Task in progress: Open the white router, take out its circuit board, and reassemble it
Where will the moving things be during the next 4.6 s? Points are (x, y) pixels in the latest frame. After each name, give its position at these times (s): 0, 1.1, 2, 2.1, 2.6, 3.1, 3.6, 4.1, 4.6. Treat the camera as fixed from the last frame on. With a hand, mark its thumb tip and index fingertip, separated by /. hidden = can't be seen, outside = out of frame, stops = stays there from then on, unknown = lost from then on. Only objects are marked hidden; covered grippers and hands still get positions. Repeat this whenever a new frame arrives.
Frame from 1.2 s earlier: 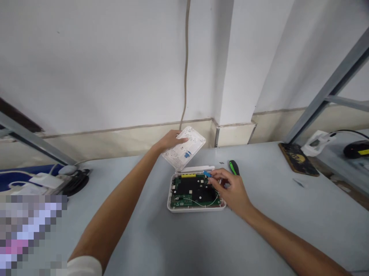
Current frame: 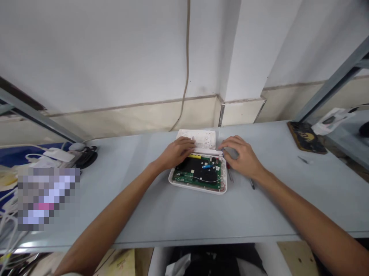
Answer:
white router base shell: (199, 172) (198, 182) (199, 177) (199, 177) (197, 178) (196, 179) (196, 180) (192, 182) (192, 183)
fiber cable with blue connector: (208, 166) (208, 170) (240, 159) (241, 164) (238, 163) (238, 163) (237, 167) (234, 167) hidden
left hand: (193, 150)/(198, 147) (193, 152)/(194, 155) (192, 151)/(193, 153) (192, 151)/(193, 153) (191, 152)/(192, 154) (189, 152)/(192, 153) (189, 152)/(192, 154) (189, 152)/(192, 152) (188, 185)/(182, 183)
right hand: (225, 152)/(218, 152) (220, 163)/(217, 161) (232, 142)/(232, 141) (225, 151)/(226, 151) (232, 147)/(241, 157) (234, 146)/(234, 151) (228, 149)/(228, 154) (224, 151)/(223, 154) (213, 162)/(214, 163)

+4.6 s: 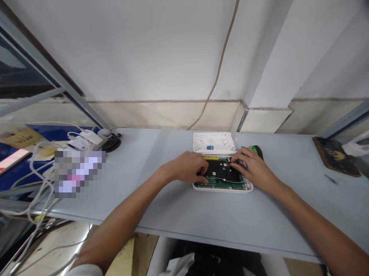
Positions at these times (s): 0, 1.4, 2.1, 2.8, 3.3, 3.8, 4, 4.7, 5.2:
left hand: (205, 180)/(199, 177) (207, 157)/(208, 158) (208, 152)/(207, 159) (207, 188)/(201, 176) (206, 189)/(203, 181) (209, 196)/(201, 181) (223, 182)/(214, 168) (233, 193)/(223, 176) (232, 197)/(227, 158)
right hand: (232, 162)/(232, 164) (231, 163)/(228, 157) (232, 162)/(228, 157) (229, 163)/(232, 163) (231, 159)/(233, 164) (229, 160)/(231, 162) (231, 159)/(231, 162) (232, 164)/(224, 164) (236, 166)/(227, 163)

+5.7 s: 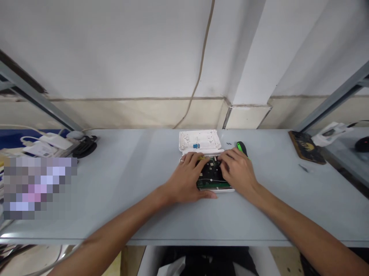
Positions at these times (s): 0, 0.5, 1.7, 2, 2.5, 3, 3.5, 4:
small blue and red screwdriver: hidden hidden (232, 157) (232, 157) (239, 144) (221, 191) (210, 203) (248, 146)
left hand: (219, 201)/(213, 160) (217, 193)/(210, 162) (195, 184)/(210, 162) (194, 183)/(209, 165) (199, 185)/(206, 165) (204, 163)/(208, 160) (205, 161)/(205, 163) (190, 147)/(194, 156)
right hand: (223, 160)/(217, 162) (223, 161)/(217, 163) (236, 157)/(229, 153) (239, 155)/(235, 153) (239, 139)/(235, 128) (227, 197)/(224, 186) (222, 227)/(215, 235) (245, 141)/(245, 135)

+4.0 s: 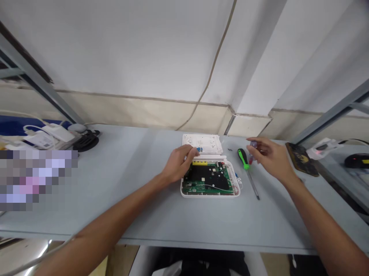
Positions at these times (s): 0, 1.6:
small blue and red screwdriver: (251, 153) (241, 178)
right hand: (249, 149)/(248, 143) (249, 163)/(241, 160)

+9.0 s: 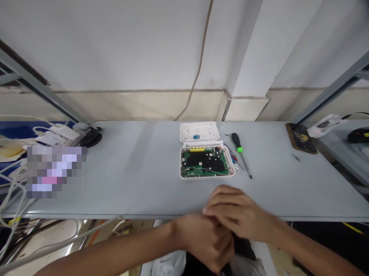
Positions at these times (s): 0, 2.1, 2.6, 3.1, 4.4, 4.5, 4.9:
right hand: (213, 213)/(202, 216) (214, 165)/(209, 167) (216, 163)/(219, 166) (225, 145)/(225, 150) (213, 157)/(210, 149) (211, 169)/(206, 143) (205, 165)/(199, 158)

